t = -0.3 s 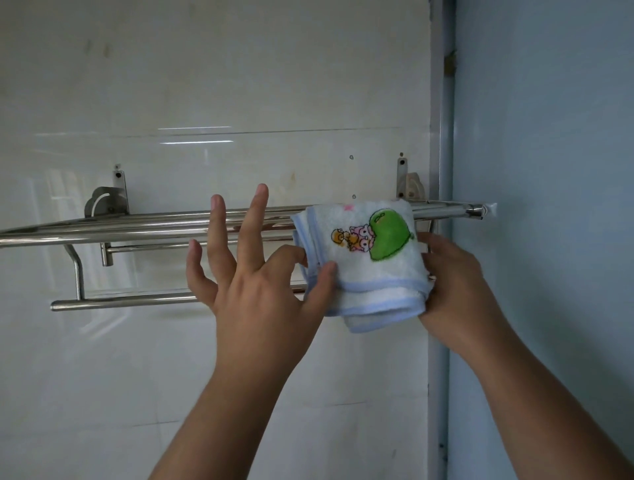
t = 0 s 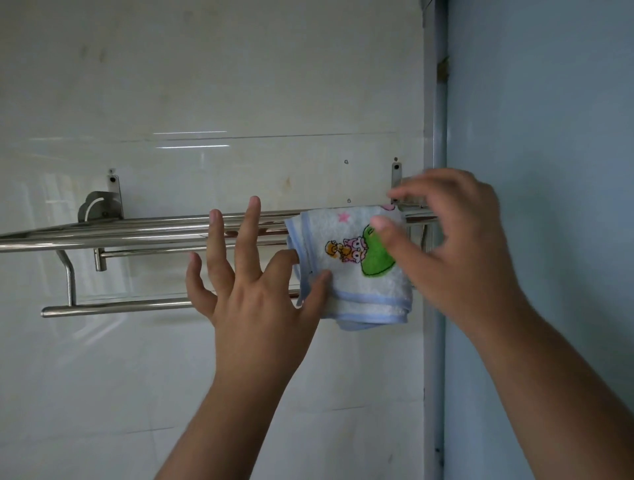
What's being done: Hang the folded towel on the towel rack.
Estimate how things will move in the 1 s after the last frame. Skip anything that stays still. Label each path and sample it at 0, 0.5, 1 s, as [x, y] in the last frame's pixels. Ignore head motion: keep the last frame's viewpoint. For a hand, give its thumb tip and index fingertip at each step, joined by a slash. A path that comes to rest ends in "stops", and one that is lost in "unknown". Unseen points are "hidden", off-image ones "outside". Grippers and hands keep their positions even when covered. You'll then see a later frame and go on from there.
folded white towel with blue trim and cartoon print: [353, 265] [351, 263] [392, 258]
left hand: [322, 272]/[295, 275] [305, 254]/[285, 236] [316, 255]/[300, 232]
right hand: [382, 216]/[393, 196] [347, 244]/[347, 211] [395, 242]/[389, 209]

